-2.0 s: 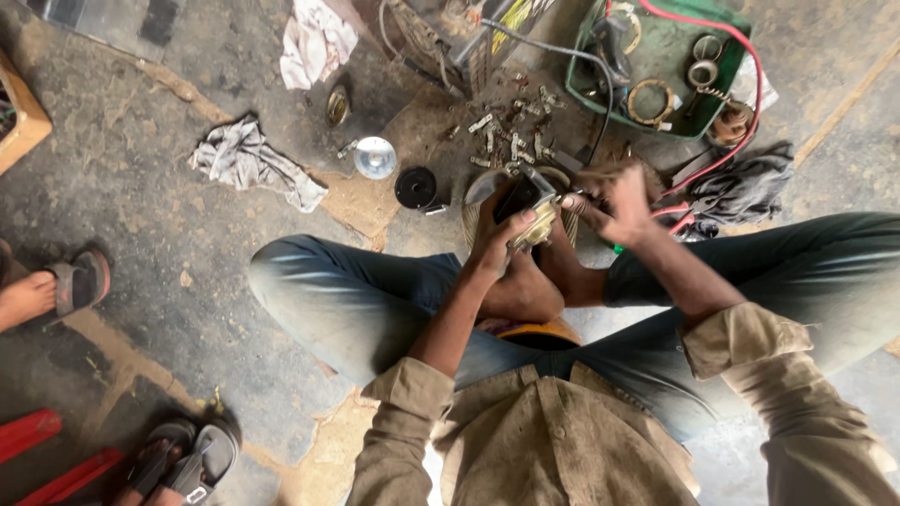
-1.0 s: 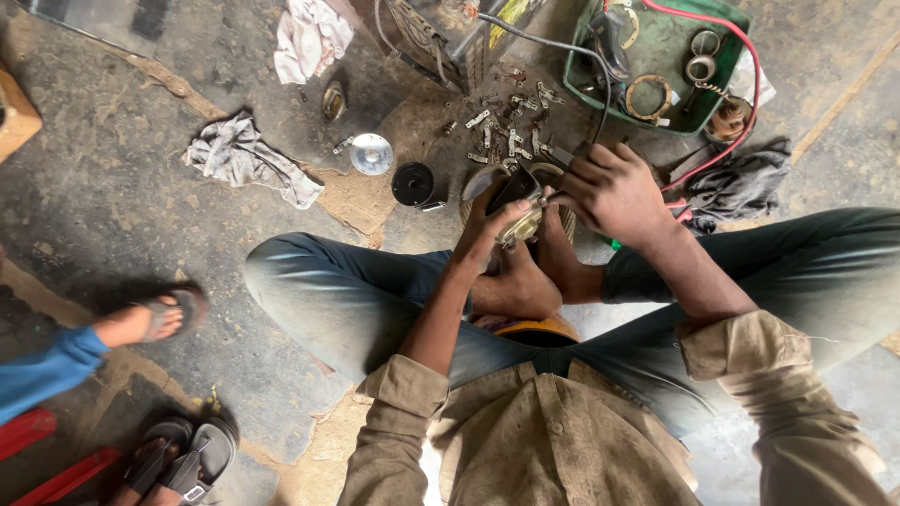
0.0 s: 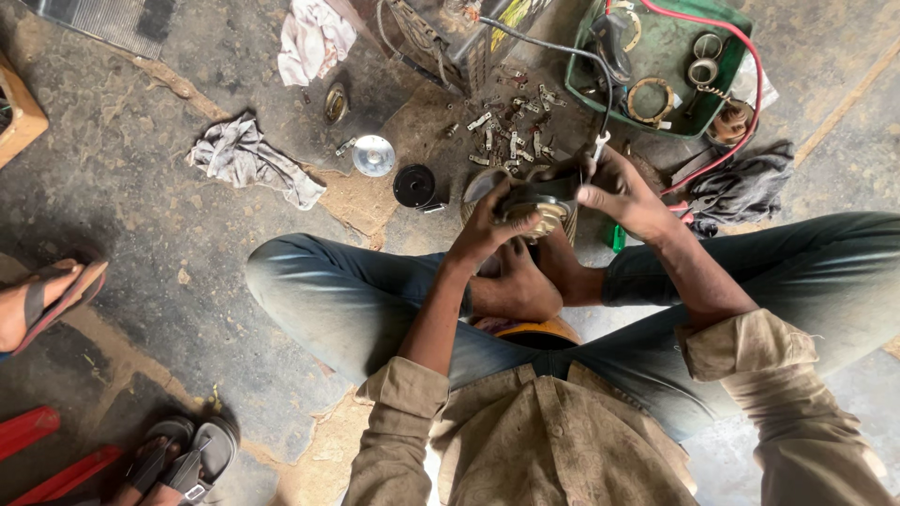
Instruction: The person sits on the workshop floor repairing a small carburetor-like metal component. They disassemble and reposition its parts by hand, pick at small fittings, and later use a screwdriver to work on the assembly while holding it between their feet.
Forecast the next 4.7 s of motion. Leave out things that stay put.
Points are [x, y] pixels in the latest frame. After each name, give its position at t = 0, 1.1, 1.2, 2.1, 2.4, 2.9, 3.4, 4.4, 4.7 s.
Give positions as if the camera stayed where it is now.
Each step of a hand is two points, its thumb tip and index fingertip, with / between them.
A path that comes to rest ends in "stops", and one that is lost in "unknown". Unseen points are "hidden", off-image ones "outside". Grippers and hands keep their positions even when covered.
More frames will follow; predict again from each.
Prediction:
black and brass carburetor-like component: [539, 205] [524, 188] [526, 189] [515, 186] stops
small steel spanner: [596, 155] [572, 181] [571, 182] [567, 190] [577, 188] [562, 202] [572, 176] [573, 187] [571, 197]
left hand: [536, 224]/[535, 195] [525, 218]/[511, 155] [517, 219]/[513, 158] [530, 200]/[511, 166] [534, 200]/[514, 164] [547, 206]/[520, 164] [535, 211]/[521, 168] [537, 214]/[520, 168] [544, 209]/[515, 166]
right hand: [574, 192]/[581, 159] [555, 195]/[543, 182] [560, 195]/[546, 183] [550, 207]/[552, 178] [558, 196]/[550, 180] [545, 208]/[543, 180] [575, 180]/[558, 169] [559, 197]/[551, 181] [558, 201]/[551, 183]

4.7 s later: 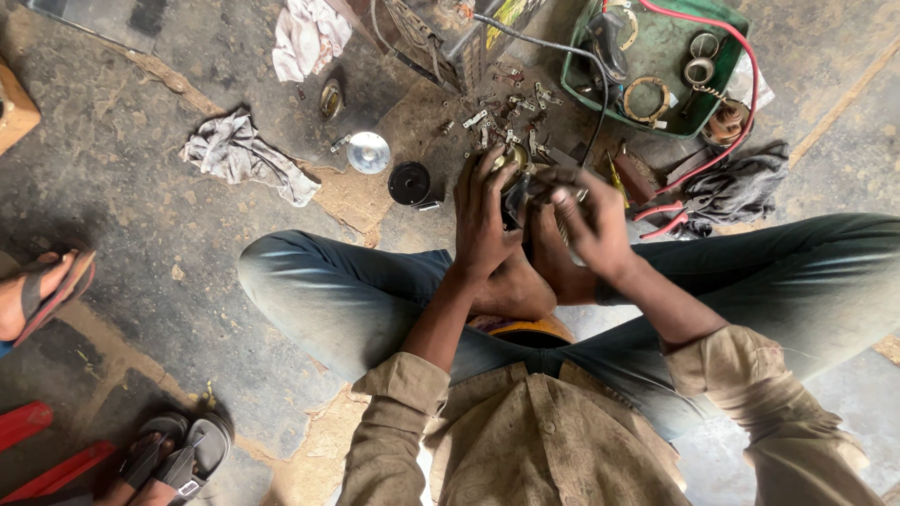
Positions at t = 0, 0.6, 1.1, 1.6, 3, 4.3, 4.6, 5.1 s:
black and brass carburetor-like component: [512, 186] [518, 185] [519, 189] [517, 188] [527, 195] [516, 198] stops
small steel spanner: [565, 193] [530, 210] [567, 176] [567, 177] [551, 164] [510, 165] [519, 165] [519, 166]
green-handled screwdriver with yellow shaft: [615, 233] [615, 233] [615, 233] [615, 233] [615, 233] [615, 233] [599, 266] [588, 256]
left hand: [538, 205]/[509, 162] [547, 220]/[515, 164] [526, 220]/[521, 169] [527, 225]/[519, 168] [541, 208]/[524, 174] [534, 196]/[510, 181] [535, 187]/[513, 182] [523, 176]/[509, 178]
right hand: [552, 197]/[545, 178] [535, 228]/[534, 214] [581, 174]/[556, 171] [573, 180]/[554, 171] [569, 159]/[568, 142] [610, 205]/[618, 202] [601, 208]/[610, 202] [567, 214]/[566, 224]

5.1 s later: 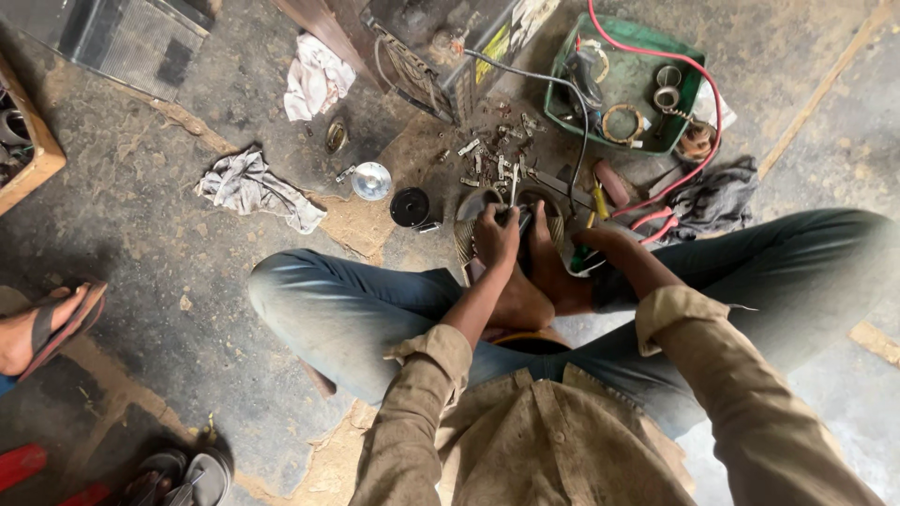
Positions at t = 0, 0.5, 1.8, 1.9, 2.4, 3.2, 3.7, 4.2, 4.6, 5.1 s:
small steel spanner: [513, 187] [516, 197] [500, 202] [500, 201] [499, 202] [498, 202] stops
green-handled screwdriver with yellow shaft: [581, 247] [549, 184] [579, 238] [578, 243] [587, 227] [541, 126] [576, 242] [575, 245] [576, 244] [572, 231]
left hand: [517, 196]/[504, 199] [523, 209]/[510, 211] [517, 209]/[507, 206] stops
right hand: [562, 232]/[562, 242] [535, 214]/[537, 215] [602, 259]/[601, 239] [598, 264]/[594, 244] [598, 240]/[603, 225] [548, 156]/[551, 134] [591, 260]/[597, 247] [591, 265]/[595, 254] [589, 265]/[594, 254] [597, 249]/[590, 235]

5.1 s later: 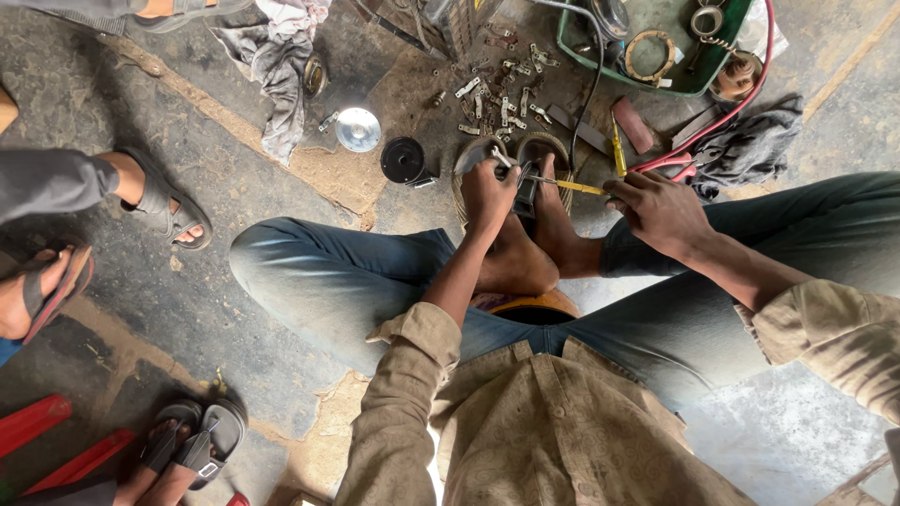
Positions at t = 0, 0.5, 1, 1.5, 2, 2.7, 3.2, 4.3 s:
right hand: [613, 206]/[607, 190] [609, 207]/[608, 188] [606, 202]/[617, 193] [607, 203]/[620, 188] [602, 200]/[615, 190] [603, 196]/[619, 174] [601, 194]/[617, 180] [597, 190]/[605, 203]

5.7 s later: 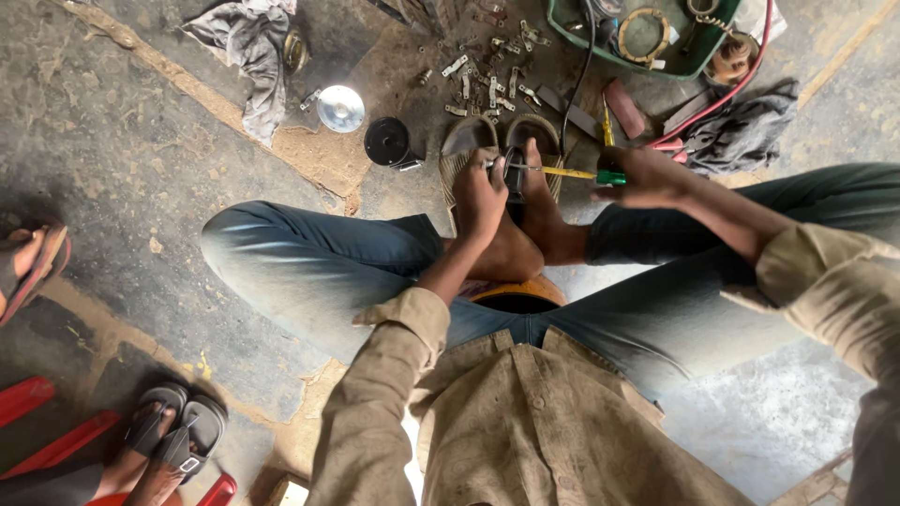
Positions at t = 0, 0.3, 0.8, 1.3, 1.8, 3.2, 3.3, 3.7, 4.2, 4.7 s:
small steel spanner: [489, 164] [486, 125] [482, 140] [483, 139] [484, 139] [482, 138] [481, 138] [482, 138] [488, 132] [490, 148]
left hand: [505, 152]/[495, 154] [504, 137]/[491, 134] [505, 142]/[491, 147] stops

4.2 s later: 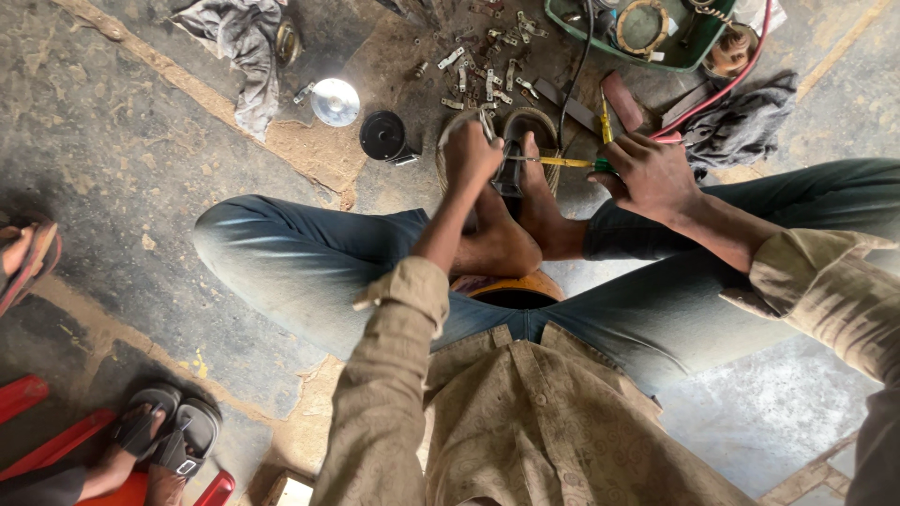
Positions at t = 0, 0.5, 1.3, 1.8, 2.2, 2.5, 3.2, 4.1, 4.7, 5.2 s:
small steel spanner: [487, 125] [489, 141] [477, 155] [485, 148] hidden hidden hidden hidden hidden hidden
left hand: [503, 136]/[491, 136] [502, 139]/[490, 143] [498, 150]/[498, 147] [494, 147]/[488, 147] [497, 143]/[492, 138] [497, 147]/[492, 146] [498, 152]/[493, 152] [485, 159]/[487, 158] [484, 158]/[482, 159] [482, 163]/[474, 158]
right hand: [591, 180]/[612, 161] [591, 185]/[602, 162] [592, 183]/[606, 160] [588, 176]/[602, 138] [586, 174]/[599, 168] [586, 173]/[599, 148] [580, 167]/[595, 150] [584, 176]/[597, 156] [577, 176]/[589, 159] [574, 170]/[590, 151]

